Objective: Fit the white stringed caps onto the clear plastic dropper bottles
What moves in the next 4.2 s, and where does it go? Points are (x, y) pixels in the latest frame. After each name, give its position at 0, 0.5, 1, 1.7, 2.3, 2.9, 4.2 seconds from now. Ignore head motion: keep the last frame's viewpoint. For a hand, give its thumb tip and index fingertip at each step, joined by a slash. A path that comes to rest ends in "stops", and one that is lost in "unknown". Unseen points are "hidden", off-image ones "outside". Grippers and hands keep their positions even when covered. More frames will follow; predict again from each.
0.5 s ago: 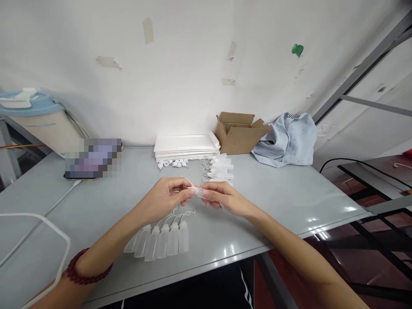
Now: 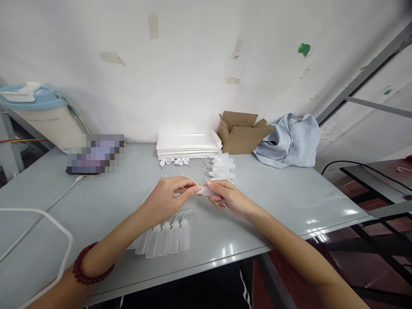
clear plastic dropper bottle: (207, 191) (206, 192) (208, 192) (203, 192) (206, 195) (206, 196) (213, 198)
white stringed cap: (198, 190) (198, 191) (201, 192) (198, 191) (201, 194) (200, 194) (206, 200)
left hand: (199, 187)/(198, 196) (198, 193)/(197, 195) (201, 192)/(194, 205) (201, 191)/(198, 201) (202, 196)/(198, 205) (202, 196)/(190, 214) (204, 204)/(202, 211)
right hand: (207, 182)/(206, 198) (205, 183)/(212, 196) (203, 191)/(207, 198) (203, 186)/(209, 198) (204, 186)/(211, 200) (205, 188)/(211, 204) (205, 185)/(211, 205)

